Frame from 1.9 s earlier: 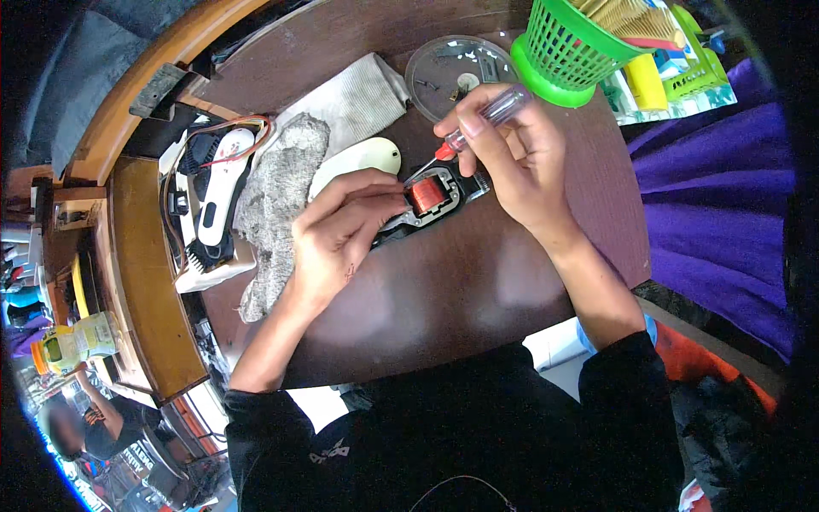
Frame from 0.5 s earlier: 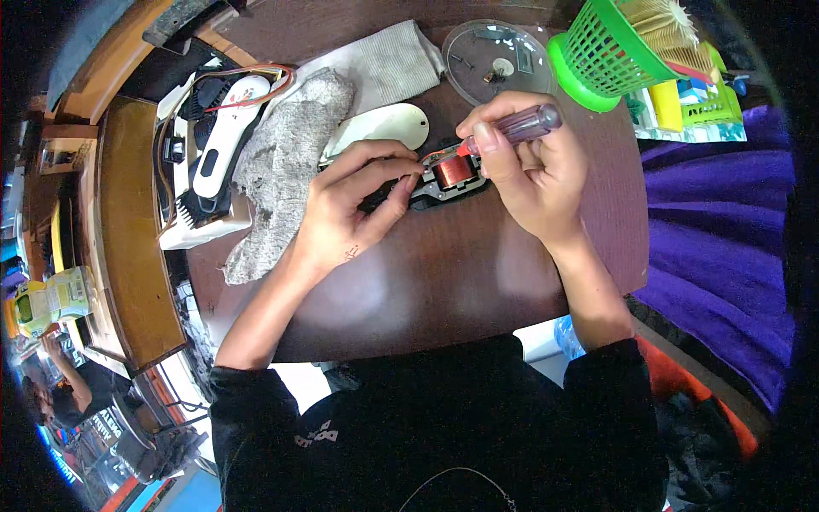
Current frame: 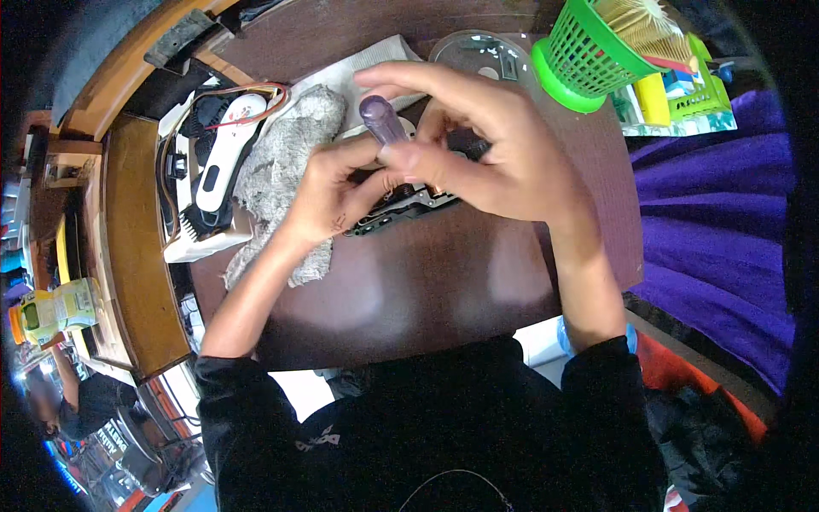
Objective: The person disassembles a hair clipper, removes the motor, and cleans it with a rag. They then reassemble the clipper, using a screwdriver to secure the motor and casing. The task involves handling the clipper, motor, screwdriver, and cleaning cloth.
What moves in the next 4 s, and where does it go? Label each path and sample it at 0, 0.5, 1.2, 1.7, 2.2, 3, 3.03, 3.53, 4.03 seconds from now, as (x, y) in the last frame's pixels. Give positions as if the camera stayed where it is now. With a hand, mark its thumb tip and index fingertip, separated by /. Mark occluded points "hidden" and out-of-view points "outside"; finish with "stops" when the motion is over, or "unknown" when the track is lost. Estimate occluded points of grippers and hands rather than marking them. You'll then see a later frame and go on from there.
screwdriver with clear purple handle and red collar: (388, 133) (405, 160) (440, 157) (440, 142) (461, 140) (438, 145) (441, 144) (447, 137) (442, 144)
left hand: (410, 178)/(409, 160) (427, 184)/(431, 173) (430, 184)/(439, 171) (430, 179)/(441, 163) stops
right hand: (401, 153)/(370, 86) (423, 158)/(396, 109) (467, 150)/(456, 109) (471, 136)/(457, 65) (480, 124)/(483, 50) (459, 137)/(453, 69) (460, 135)/(456, 67) (466, 129)/(471, 53) (458, 129)/(462, 60)

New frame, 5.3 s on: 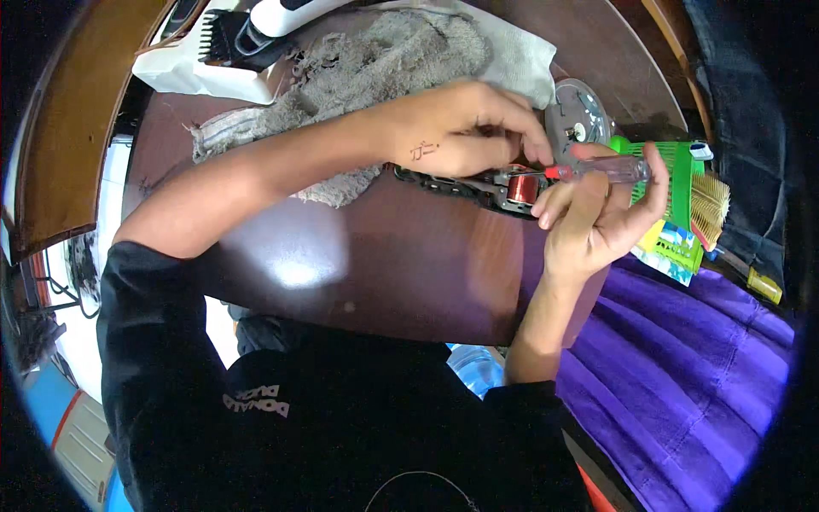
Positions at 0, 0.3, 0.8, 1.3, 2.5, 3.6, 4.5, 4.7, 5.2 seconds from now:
screwdriver with clear purple handle and red collar: (582, 170) (581, 180) (563, 188) (550, 175) (534, 173) (538, 172) (549, 170) (549, 166) (564, 174)
left hand: (513, 157)/(539, 162) (501, 65)/(530, 80) (484, 52)/(515, 63) (497, 60)/(525, 73) (504, 61)/(528, 76) (495, 63)/(521, 77) (494, 56)/(515, 76) stops
right hand: (603, 173)/(656, 148) (616, 184)/(654, 153) (597, 159)/(620, 133) (591, 154)/(609, 131) (587, 170)/(581, 139) (587, 150)/(579, 139) (592, 143)/(582, 134) stops

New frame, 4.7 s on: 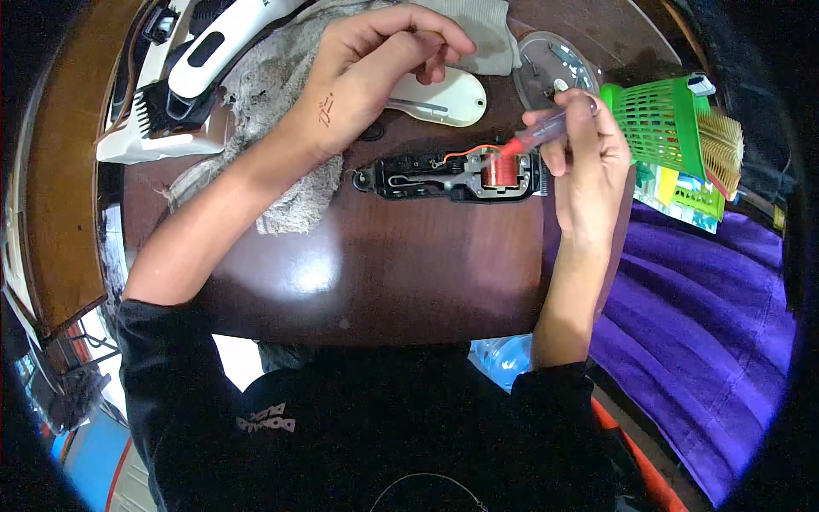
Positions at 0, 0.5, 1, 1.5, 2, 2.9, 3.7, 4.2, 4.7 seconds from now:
screwdriver with clear purple handle and red collar: (526, 138) (548, 143) (537, 141) (557, 142) (546, 144) (531, 146) stops
left hand: (424, 36)/(458, 48) (418, 37)/(453, 48) (424, 40)/(457, 51) (432, 47)/(459, 58) (437, 48)/(464, 60) (430, 47)/(451, 58) (426, 48)/(450, 57) (423, 49)/(448, 56) (430, 50)/(455, 59)
right hand: (569, 98)/(557, 95) (575, 97)/(560, 99) (575, 97)/(567, 106) (604, 96)/(583, 112) (609, 101)/(578, 107) (587, 107)/(566, 111) (590, 105)/(561, 108) (574, 103)/(550, 107) (584, 104)/(557, 110)

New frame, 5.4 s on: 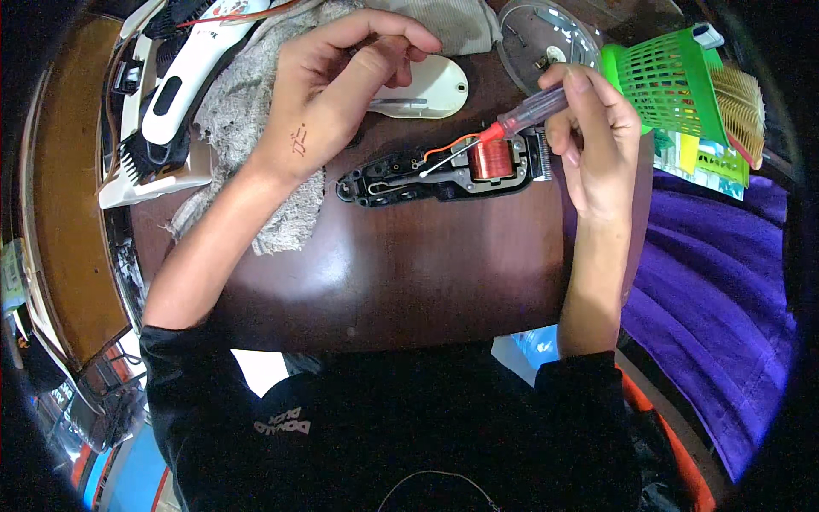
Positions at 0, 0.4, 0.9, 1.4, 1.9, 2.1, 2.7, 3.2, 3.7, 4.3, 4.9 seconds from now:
screwdriver with clear purple handle and red collar: (509, 124) (506, 119) (509, 117) (504, 120) (506, 123) (506, 122) (512, 123) (504, 123) (516, 117) (520, 120) (503, 150)
right hand: (567, 71)/(541, 74) (568, 70)/(543, 72) (570, 69)/(546, 72) (563, 71)/(541, 71) (534, 110)/(536, 80) (522, 119)/(530, 87) (555, 90)/(540, 83) (538, 93)/(527, 85) (564, 87)/(547, 84) (561, 86)/(546, 84) (535, 126)/(532, 111)

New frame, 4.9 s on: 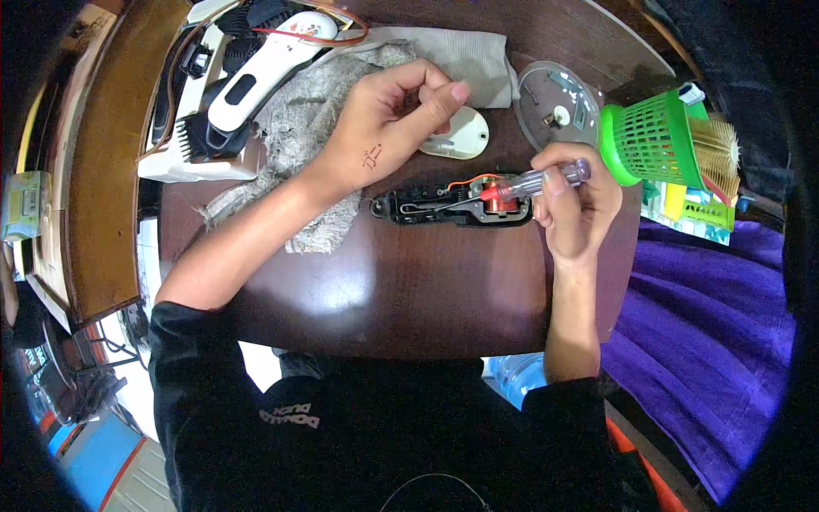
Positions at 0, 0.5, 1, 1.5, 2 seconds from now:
screwdriver with clear purple handle and red collar: (513, 188) (496, 219) (490, 226) (508, 228) (503, 228)
right hand: (540, 171)/(539, 159) (462, 225)/(479, 198) (458, 227)/(471, 204) (478, 226)/(488, 203) (463, 232)/(476, 206)

